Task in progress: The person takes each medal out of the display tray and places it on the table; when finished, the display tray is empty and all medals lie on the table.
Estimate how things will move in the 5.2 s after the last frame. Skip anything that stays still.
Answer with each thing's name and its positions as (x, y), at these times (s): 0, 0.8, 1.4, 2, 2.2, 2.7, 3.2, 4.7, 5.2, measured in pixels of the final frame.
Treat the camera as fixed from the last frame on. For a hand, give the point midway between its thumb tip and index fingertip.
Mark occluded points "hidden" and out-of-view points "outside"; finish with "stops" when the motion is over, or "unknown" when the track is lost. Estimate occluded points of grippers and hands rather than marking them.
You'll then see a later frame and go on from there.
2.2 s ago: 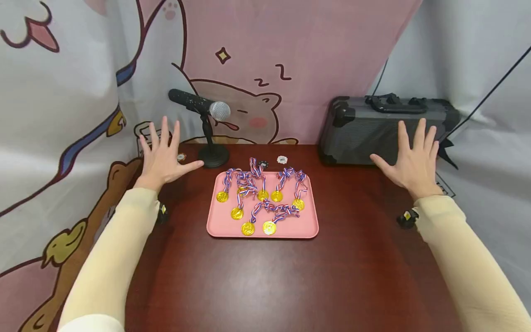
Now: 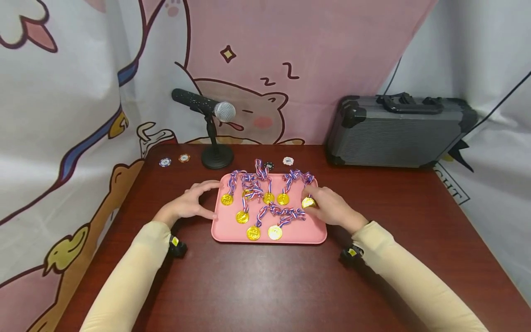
gold medal with striped ribbon: (308, 202) (343, 161) (328, 191) stops
gold medal with striped ribbon: (283, 199) (283, 199) (283, 199) (283, 199) (283, 199) (283, 199) (284, 200) (352, 171) (344, 191)
right hand: (310, 206) (349, 161) (332, 190) (332, 182) (313, 185) (285, 198) (287, 202) (357, 169) (349, 190)

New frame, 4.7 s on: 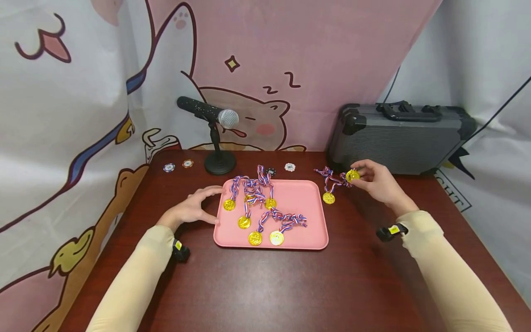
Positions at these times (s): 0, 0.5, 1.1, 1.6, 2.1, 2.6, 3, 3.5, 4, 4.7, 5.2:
gold medal with striped ribbon: (353, 176) (345, 197) stops
gold medal with striped ribbon: (270, 204) (270, 204) (270, 204) (270, 204) (270, 204) (269, 204) (270, 203) (275, 200) (305, 178) (374, 179) (359, 200)
right hand: (358, 174) (350, 196) (350, 196) (323, 188) (279, 201) (272, 199) (273, 204) (276, 200) (311, 176) (382, 177) (365, 197)

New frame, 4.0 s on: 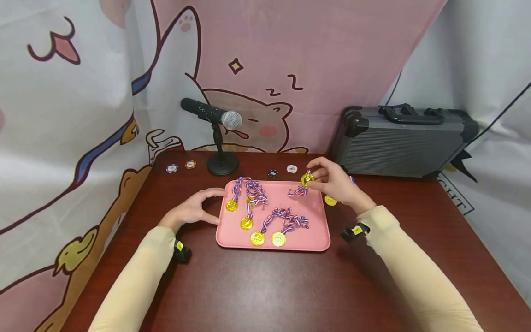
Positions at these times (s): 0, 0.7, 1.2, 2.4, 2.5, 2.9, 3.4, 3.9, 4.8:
gold medal with striped ribbon: (307, 180) (376, 181) (361, 201) stops
gold medal with striped ribbon: (279, 239) (279, 239) (279, 239) (279, 239) (279, 239) (276, 239) (278, 239) (278, 241) (336, 189)
right hand: (313, 178) (384, 179) (367, 199) (302, 221) (295, 226) (281, 235) (283, 241) (284, 241) (342, 187)

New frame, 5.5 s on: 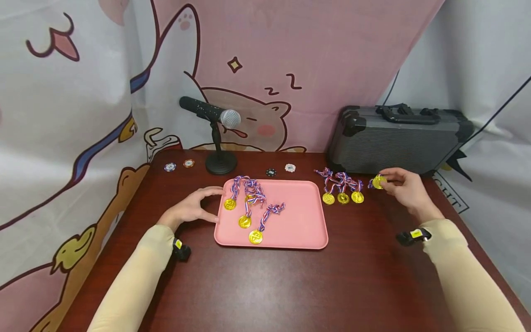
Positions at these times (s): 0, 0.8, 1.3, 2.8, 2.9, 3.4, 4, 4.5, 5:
gold medal with striped ribbon: (379, 182) (369, 198) hidden (371, 199) stops
gold medal with striped ribbon: (256, 237) (256, 237) (256, 237) (255, 238) (255, 238) (273, 221) (328, 186) (336, 198) (332, 218)
right hand: (388, 176) (377, 195) (361, 187) (261, 239) (262, 239) (280, 222) (336, 183) (343, 195) (337, 215)

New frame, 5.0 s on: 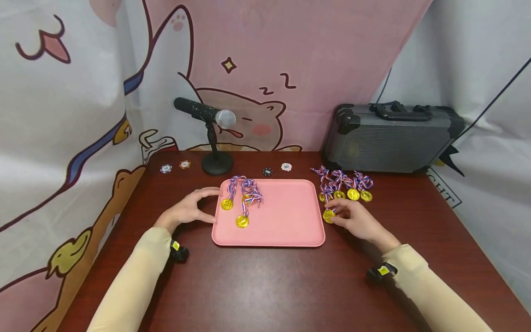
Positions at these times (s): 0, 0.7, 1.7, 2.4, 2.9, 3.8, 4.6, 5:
gold medal with striped ribbon: (329, 216) (333, 215) (330, 226) stops
gold medal with striped ribbon: (242, 221) (242, 221) (242, 221) (242, 221) (242, 221) (242, 223) (265, 212) (311, 190)
right hand: (333, 213) (339, 212) (332, 217) (334, 220) (307, 204) (247, 224) (268, 211) (315, 191)

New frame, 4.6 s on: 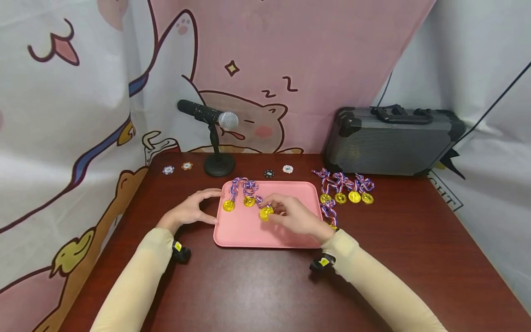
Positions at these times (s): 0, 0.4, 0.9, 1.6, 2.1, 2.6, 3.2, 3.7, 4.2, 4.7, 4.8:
gold medal with striped ribbon: (266, 213) (312, 191) (353, 191) (348, 218) (347, 227) stops
gold medal with striped ribbon: (249, 201) (249, 201) (249, 201) (249, 201) (249, 201) (249, 201) (249, 201) (249, 201) (250, 203) (263, 200) (271, 199)
right hand: (270, 212) (317, 192) (359, 191) (353, 219) (352, 227) (353, 228) (327, 203) (258, 201) (254, 204) (270, 197) (278, 193)

